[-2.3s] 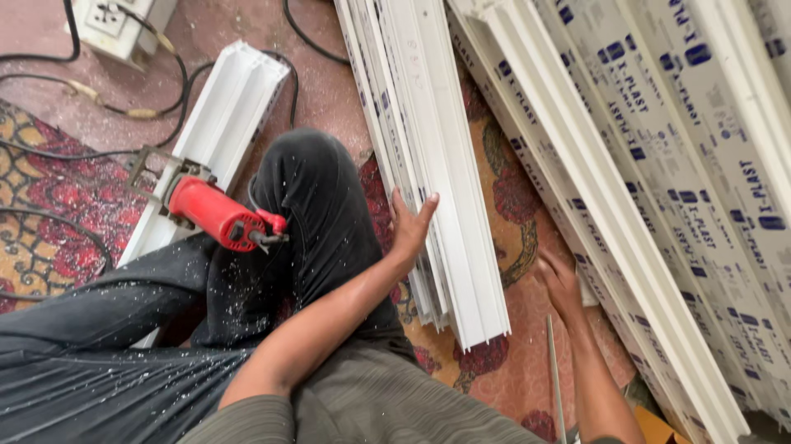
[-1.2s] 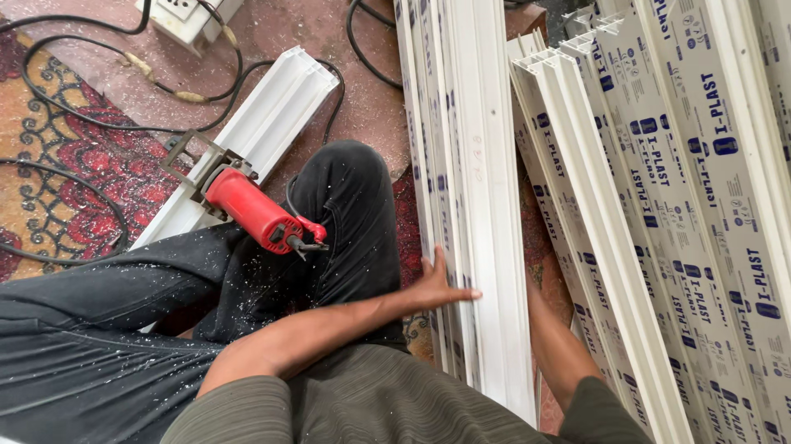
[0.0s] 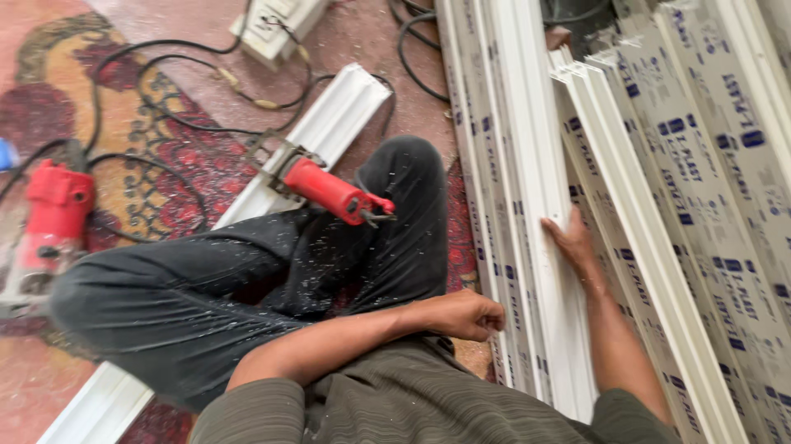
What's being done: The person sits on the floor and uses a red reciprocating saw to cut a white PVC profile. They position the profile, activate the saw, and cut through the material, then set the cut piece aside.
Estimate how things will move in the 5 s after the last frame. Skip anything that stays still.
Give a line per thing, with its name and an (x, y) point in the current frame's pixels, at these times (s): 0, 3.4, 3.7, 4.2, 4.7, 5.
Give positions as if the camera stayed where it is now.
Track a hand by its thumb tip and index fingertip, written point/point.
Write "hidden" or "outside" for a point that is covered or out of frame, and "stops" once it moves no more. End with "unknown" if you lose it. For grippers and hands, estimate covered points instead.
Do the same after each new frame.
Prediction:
bundle of white PVC profiles: (519, 210) (289, 8) stops
black power cord with taped joints: (265, 104) (243, 88) (238, 85) (234, 84) (230, 85) (225, 83)
left hand: (486, 335)/(499, 328) (206, 159)/(203, 145) stops
right hand: (545, 222)/(565, 206) outside outside/(217, 1) outside/(217, 2) outside outside

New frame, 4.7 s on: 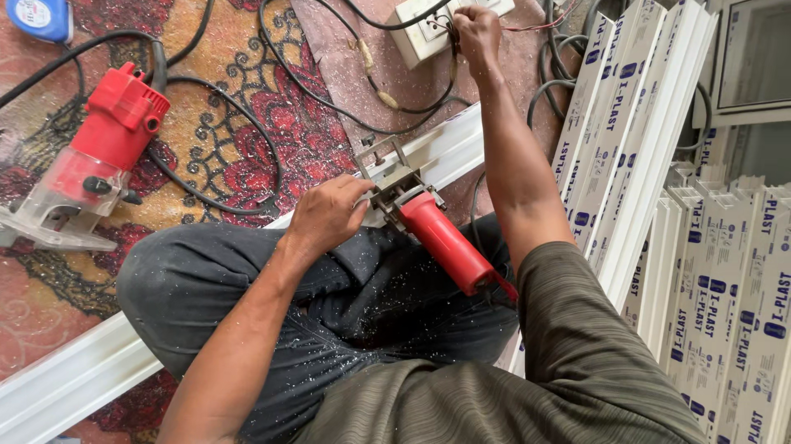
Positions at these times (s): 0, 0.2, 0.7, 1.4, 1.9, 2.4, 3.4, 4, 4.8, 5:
red power tool with metal guide: (429, 224) (428, 224) (428, 222) (428, 225) (426, 224) (427, 226) (433, 226) (434, 227) (435, 250) (438, 262)
black power cord with taped joints: (391, 101) (390, 100) (390, 99) (390, 99) (390, 100) (391, 101) (393, 102) (495, 176) stops
left hand: (367, 204)/(369, 187) (367, 202)/(370, 184) (366, 200)/(371, 183) (366, 203)/(370, 184) (367, 204)/(372, 186) (366, 206)/(371, 187) (375, 211)/(377, 199) (379, 216)/(379, 202) (381, 247)/(384, 235) (410, 292)/(415, 271)
right hand: (451, 5)/(443, 6) outside/(437, 10) outside/(438, 7) (428, 5)/(425, 10) (426, 2)/(427, 11) unknown

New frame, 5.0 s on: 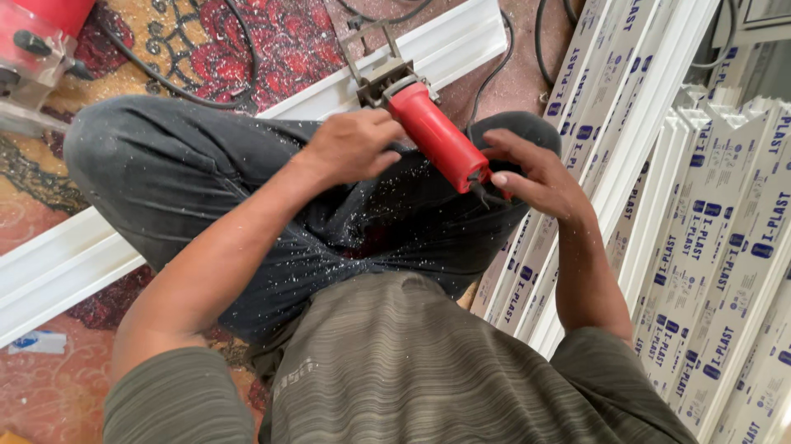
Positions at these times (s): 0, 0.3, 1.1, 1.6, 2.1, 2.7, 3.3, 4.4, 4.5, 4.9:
red power tool with metal guide: (423, 123) (420, 129) (402, 103) (402, 101) (400, 88) (402, 61) stops
left hand: (393, 159)/(398, 134) (402, 180)/(408, 152) (447, 150)/(453, 123) (446, 148)/(453, 123) (440, 124)/(451, 89) (442, 104)/(456, 56) (435, 104)/(449, 56) stops
right hand: (495, 178)/(487, 136) (470, 194)/(465, 135) (461, 172)/(465, 135) (462, 172)/(465, 137) (428, 167)/(448, 120) (434, 129)/(441, 88) (428, 124)/(435, 85) stops

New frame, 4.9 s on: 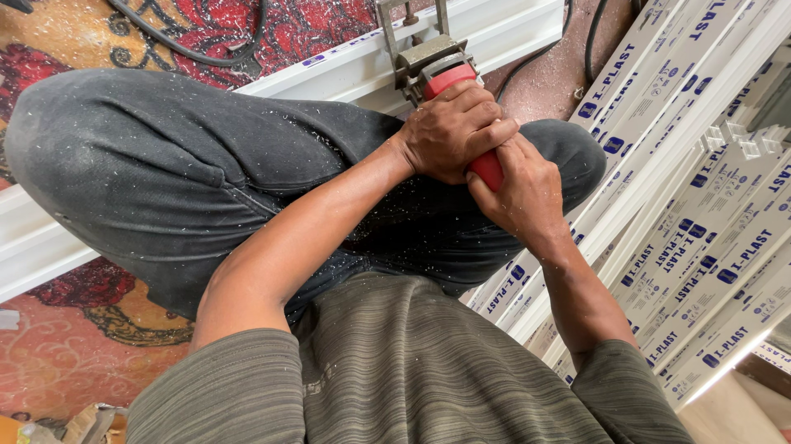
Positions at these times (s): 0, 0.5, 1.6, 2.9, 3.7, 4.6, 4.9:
red power tool with metal guide: (455, 96) (458, 95) (461, 98) (459, 99) (459, 103) (469, 104) (469, 105)

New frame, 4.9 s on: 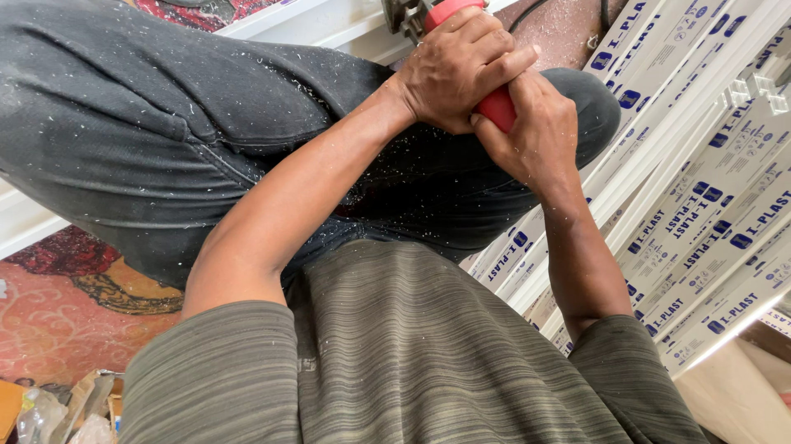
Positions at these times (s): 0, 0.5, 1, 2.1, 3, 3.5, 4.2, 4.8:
red power tool with metal guide: (461, 32) (448, 44) (445, 45) (440, 46) (464, 66) (464, 68) (459, 74) (458, 63)
left hand: (483, 96)/(526, 53) (467, 104)/(508, 62) (466, 104)/(506, 63) (467, 107)/(502, 63) (485, 101)/(518, 55) (482, 103)/(519, 55) (471, 106)/(506, 63) (476, 105)/(506, 60)
right hand: (476, 117)/(496, 82) (464, 127)/(483, 93) (464, 129)/(480, 91) (461, 126)/(478, 91) (480, 114)/(494, 81) (478, 117)/(495, 87) (464, 121)/(483, 90) (467, 121)/(485, 81)

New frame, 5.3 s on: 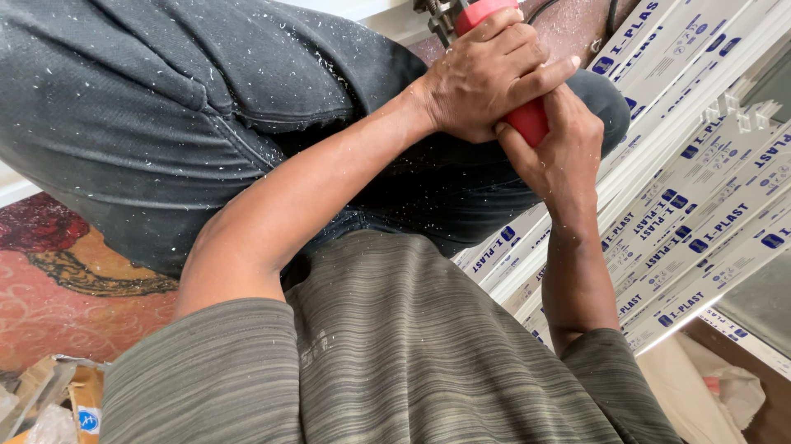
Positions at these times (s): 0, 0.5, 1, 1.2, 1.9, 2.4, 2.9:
red power tool with metal guide: (492, 37) (482, 16) (482, 15) (485, 23) (494, 65) (492, 84) (491, 83)
left hand: (516, 106)/(569, 58) (513, 101)/(567, 70) (511, 103)/(560, 71) (511, 107)/(563, 77) (507, 117)/(563, 82) (500, 132)/(560, 102) (508, 147)/(559, 119)
right hand: (504, 122)/(528, 84) (496, 106)/(511, 74) (494, 106)/(510, 74) (497, 110)/(514, 78) (503, 119)/(515, 93) (500, 138)/(513, 112) (497, 161)/(519, 127)

